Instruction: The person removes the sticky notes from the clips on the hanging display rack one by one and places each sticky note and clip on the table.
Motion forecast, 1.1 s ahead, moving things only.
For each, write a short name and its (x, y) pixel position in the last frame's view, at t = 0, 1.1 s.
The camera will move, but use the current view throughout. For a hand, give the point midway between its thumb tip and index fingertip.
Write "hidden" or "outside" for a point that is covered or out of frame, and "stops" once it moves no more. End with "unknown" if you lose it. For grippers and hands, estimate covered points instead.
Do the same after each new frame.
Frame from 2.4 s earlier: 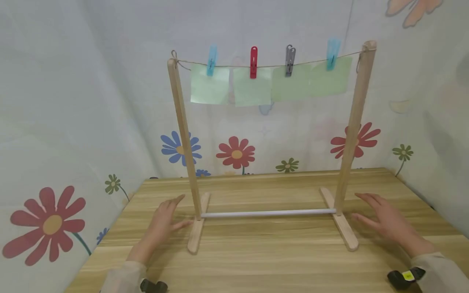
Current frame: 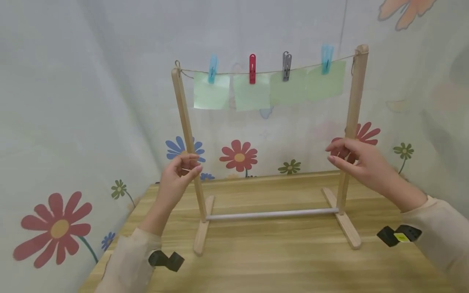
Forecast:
left hand: (198, 162) (203, 118)
right hand: (321, 156) (253, 91)

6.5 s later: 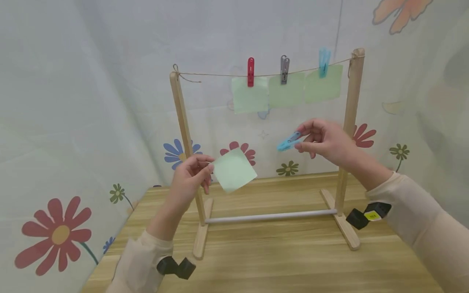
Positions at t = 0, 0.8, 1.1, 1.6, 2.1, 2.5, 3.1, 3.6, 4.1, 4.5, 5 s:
light green sticky note: (234, 170) (239, 208) (239, 223) (237, 239) (233, 245) (233, 248) stops
light blue clothespin: (290, 142) (301, 181) (303, 196) (306, 213) (309, 224) (312, 230) (311, 234) stops
left hand: (210, 164) (220, 196) (221, 208) (221, 223) (219, 229) (218, 233) (218, 235) (218, 236) (218, 230) (216, 221) (216, 206)
right hand: (290, 141) (301, 179) (305, 193) (306, 210) (310, 221) (311, 227) (311, 232) (311, 232) (311, 225) (311, 215) (309, 196)

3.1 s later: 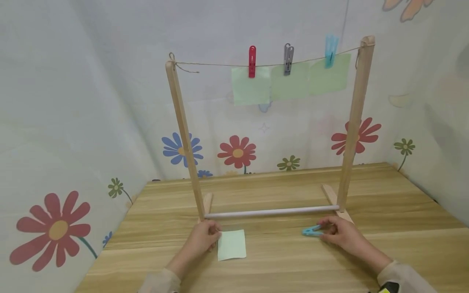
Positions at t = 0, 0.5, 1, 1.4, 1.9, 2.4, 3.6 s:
left hand: (217, 231) (218, 231) (218, 225) (215, 216) (216, 201) (216, 182) (226, 124)
right hand: (312, 228) (313, 228) (312, 221) (313, 211) (311, 193) (307, 167) (270, 66)

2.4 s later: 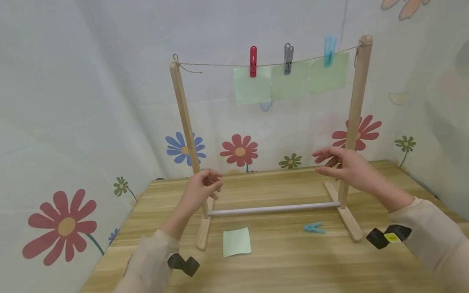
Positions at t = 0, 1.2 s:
left hand: (219, 179) (228, 122)
right hand: (308, 164) (271, 66)

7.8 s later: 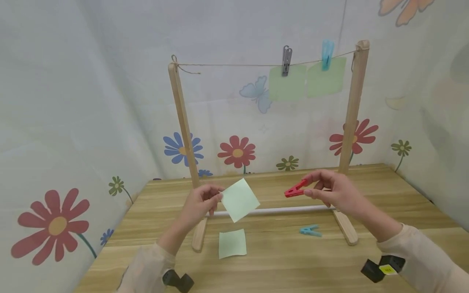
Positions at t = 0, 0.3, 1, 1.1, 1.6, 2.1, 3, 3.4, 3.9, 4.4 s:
light green sticky note: (240, 200) (240, 209) (244, 227) (245, 229) (244, 235) (242, 237) stops
red clothespin: (296, 190) (300, 202) (307, 226) (308, 229) (312, 234) (313, 237) (312, 240) stops
left hand: (220, 193) (222, 201) (227, 217) (228, 218) (227, 223) (225, 225) (224, 228) (224, 228) (223, 225) (225, 222)
right hand: (298, 187) (300, 199) (306, 222) (307, 224) (311, 230) (311, 233) (313, 239) (312, 239) (314, 236) (315, 228)

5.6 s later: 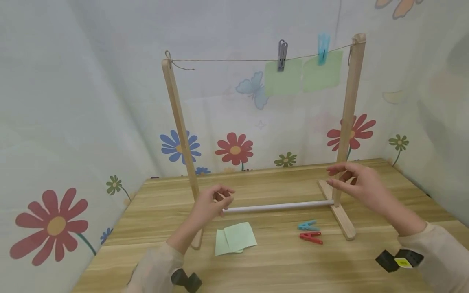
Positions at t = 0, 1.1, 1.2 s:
left hand: (230, 195) (245, 148) (247, 143)
right hand: (321, 176) (314, 115) (311, 107)

